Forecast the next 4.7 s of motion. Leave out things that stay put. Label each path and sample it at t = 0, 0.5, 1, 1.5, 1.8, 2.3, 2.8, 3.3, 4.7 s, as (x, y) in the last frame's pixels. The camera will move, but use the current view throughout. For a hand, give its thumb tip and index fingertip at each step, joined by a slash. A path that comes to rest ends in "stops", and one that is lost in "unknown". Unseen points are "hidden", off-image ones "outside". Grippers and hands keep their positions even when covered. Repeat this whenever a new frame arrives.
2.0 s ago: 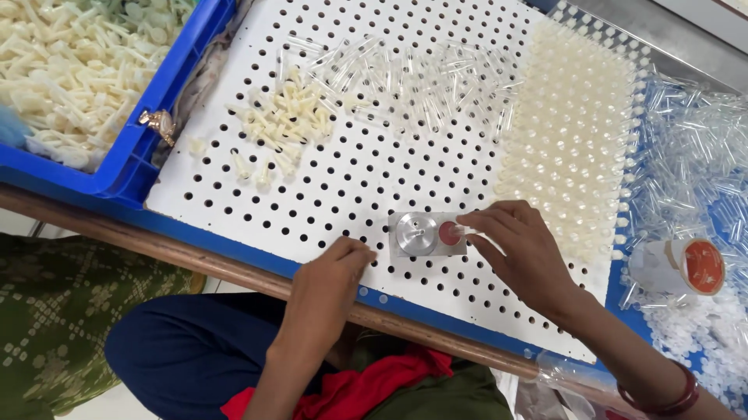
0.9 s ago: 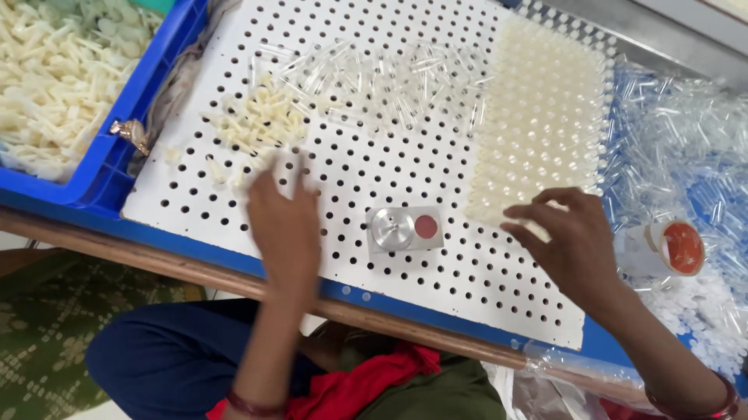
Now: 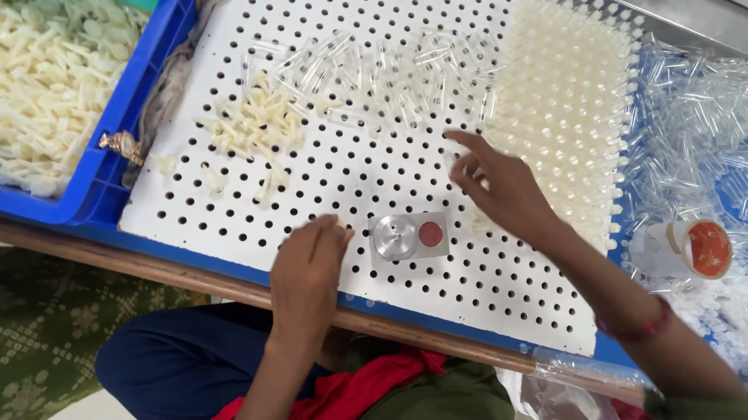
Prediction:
clear tube: (477, 177) (441, 234) (447, 262) (525, 231) hidden hidden hidden hidden hidden
cream plastic applicator plug: (346, 229) (358, 253) (426, 267) (520, 235) hidden hidden hidden hidden hidden
clear tube: hidden hidden hidden hidden hidden (459, 110) (453, 223) (478, 234) (540, 240)
cream plastic applicator plug: (276, 177) (276, 177) (276, 177) (300, 171) (312, 185) (330, 209) (348, 233) (410, 265) (539, 244)
left hand: (345, 242)/(340, 232) (354, 269)/(360, 253) (416, 264)/(421, 246) (335, 190)/(316, 155) (314, 189)/(301, 154) (328, 182)/(319, 168) (349, 252)/(353, 234) (422, 266)/(422, 247) (346, 186)/(332, 148)
right hand: (453, 176)/(449, 137) (445, 256)/(433, 219) (462, 269)/(462, 249) (530, 242)/(537, 225) (487, 206)/(497, 179) (464, 123)/(464, 93) (459, 234)/(452, 209) (481, 246)/(474, 221) (541, 251)/(548, 237)

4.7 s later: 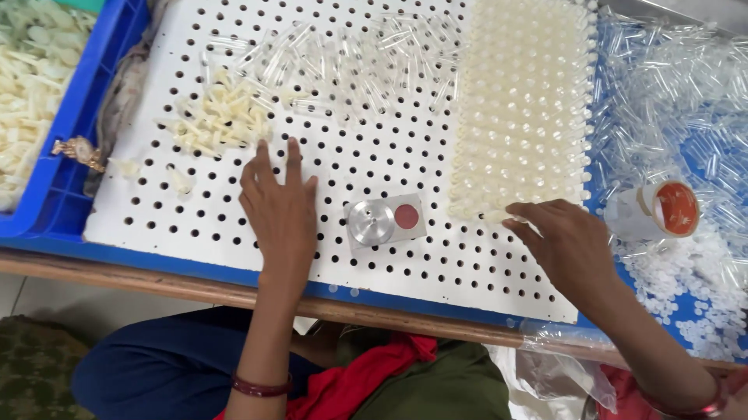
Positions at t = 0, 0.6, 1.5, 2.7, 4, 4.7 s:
clear tube: hidden (423, 84) (422, 215) (525, 226) hidden hidden
cream plastic applicator plug: hidden (296, 181) (321, 239) (529, 211) hidden hidden
clear tube: hidden hidden hidden hidden (416, 184) (427, 222)
cream plastic applicator plug: hidden hidden hidden hidden (260, 188) (362, 237)
left hand: (310, 180)/(291, 143) (304, 188)/(291, 184) (342, 252)/(343, 242) (292, 210)/(269, 193) (286, 190)/(286, 185) (352, 250)/(353, 239)
right hand: (506, 226)/(512, 212) (438, 105)/(435, 104) (427, 227)/(419, 203) (525, 237)/(527, 223) (410, 198)/(406, 165) (433, 230)/(427, 215)

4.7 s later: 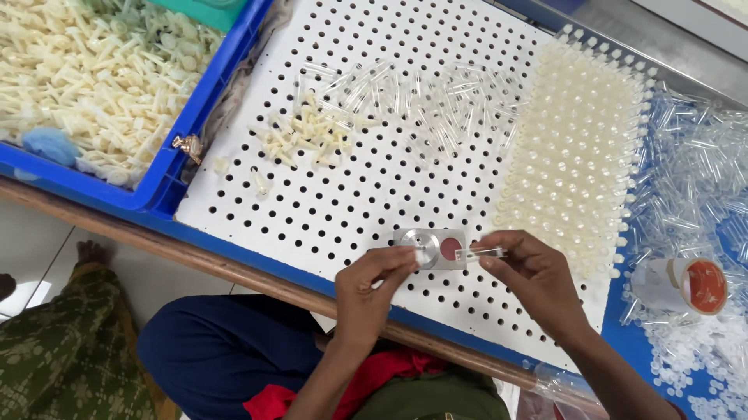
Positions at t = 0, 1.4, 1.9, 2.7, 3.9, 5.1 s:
clear tube: hidden hidden (466, 156) (462, 249) hidden hidden
cream plastic applicator plug: (366, 123) hidden (387, 136) (416, 254) hidden hidden
left hand: (410, 267)/(413, 256) (344, 140)/(350, 136) (372, 158)/(389, 134) (409, 266)/(409, 252) (329, 186)/(342, 157) (434, 277)/(438, 259)
right hand: (488, 261)/(483, 246) (513, 235)/(517, 214) (459, 160)/(463, 147) (470, 262)/(466, 244) (553, 254)/(568, 239) (487, 272)/(484, 250)

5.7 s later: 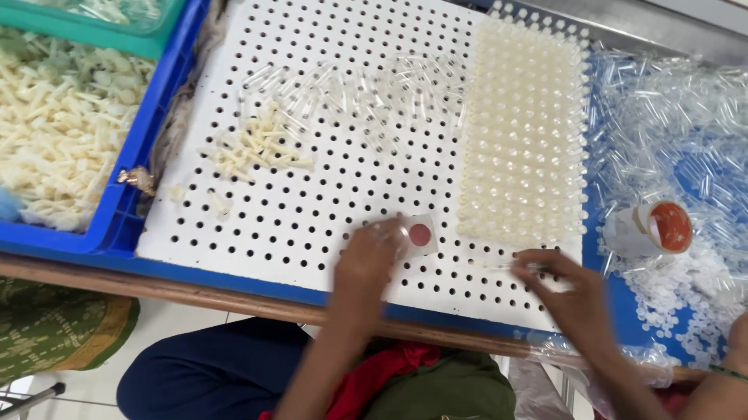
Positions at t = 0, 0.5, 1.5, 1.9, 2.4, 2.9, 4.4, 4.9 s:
clear tube: hidden hidden (436, 245) (445, 267) (565, 255) hidden hidden hidden
cream plastic applicator plug: (302, 163) (315, 169) (371, 267) (424, 269) (555, 254) hidden hidden hidden
clear tube: hidden hidden (330, 174) (330, 174) hidden hidden (435, 307) hidden
cream plastic applicator plug: (220, 203) (220, 203) (220, 203) (220, 203) (220, 203) (220, 203) (421, 309) hidden
left hand: (395, 249)/(402, 233) (313, 195)/(321, 169) (363, 288)/(371, 273) (417, 274)/(423, 260) (298, 227)/(269, 198) (259, 276)/(231, 254) (410, 297)/(418, 289) (294, 175)/(288, 144)
right hand: (517, 276)/(519, 263) (525, 241)/(539, 219) (442, 260)/(438, 236) (457, 271)/(457, 255) (567, 253)/(573, 244) (294, 199)/(303, 183) (444, 308)/(438, 301) (453, 246)/(457, 229)

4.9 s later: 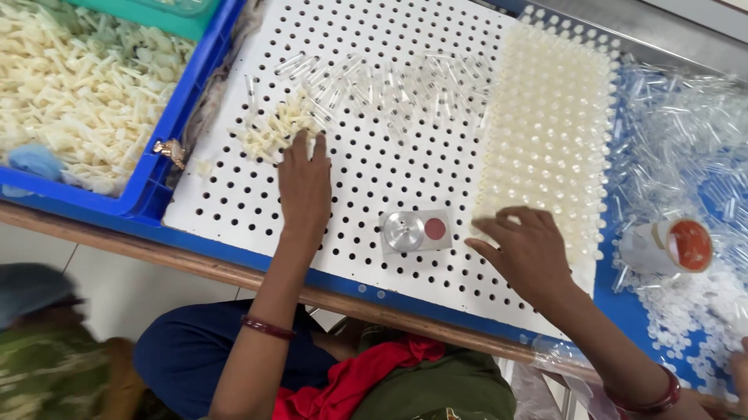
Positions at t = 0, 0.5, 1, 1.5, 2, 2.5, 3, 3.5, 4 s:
clear tube: hidden (410, 154) (448, 233) (444, 255) (513, 250) hidden hidden hidden hidden
cream plastic applicator plug: (311, 135) (332, 183) (357, 239) (421, 256) (503, 249) hidden hidden hidden hidden
clear tube: hidden hidden hidden hidden hidden (377, 146) (434, 176) (455, 219) (474, 232)
cream plastic applicator plug: hidden hidden hidden hidden hidden hidden (307, 143) (339, 234) (414, 245)
left hand: (320, 168)/(316, 138) (334, 233)/(340, 221) (355, 254)/(357, 242) (416, 265)/(421, 249) (371, 198)/(348, 181) (311, 159)/(305, 130) (305, 171)/(307, 148) (329, 253)/(337, 238) (408, 255)/(409, 238)
right hand: (470, 244)/(475, 229) (403, 165)/(409, 154) (451, 246)/(448, 220) (453, 260)/(454, 244) (514, 256)/(516, 241) (380, 165)/(377, 150) (430, 181)/(427, 161) (456, 229)/(454, 206) (476, 242)/(474, 215)

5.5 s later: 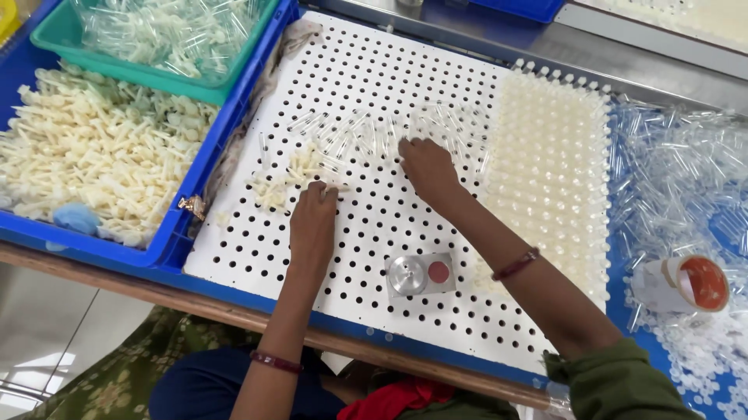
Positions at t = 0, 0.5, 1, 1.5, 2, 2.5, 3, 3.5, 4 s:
clear tube: (403, 146) (447, 265) (467, 282) (462, 298) (535, 302) hidden hidden hidden hidden
cream plastic applicator plug: (330, 187) (368, 234) (418, 293) (447, 299) (525, 300) hidden hidden hidden hidden
clear tube: hidden hidden hidden hidden hidden (421, 147) (464, 265) (463, 281) (449, 301)
cream plastic applicator plug: hidden (337, 203) (337, 203) (337, 203) (342, 228) (346, 253) (351, 277) (406, 290) (431, 304)
left hand: (325, 207)/(331, 187) (352, 289)/(351, 279) (414, 305)/(416, 292) (442, 312)/(446, 295) (340, 220)/(344, 193) (356, 253)/(361, 236) (349, 285)/(348, 277) (404, 304)/(407, 290) (429, 313)/(433, 298)
right hand: (404, 163)/(405, 153) (454, 274)/(451, 251) (470, 295)/(470, 266) (473, 302)/(467, 287) (533, 313)/(538, 296) (420, 157)/(427, 150) (462, 279)/(461, 255) (465, 293)/(463, 275) (461, 304)/(454, 292)

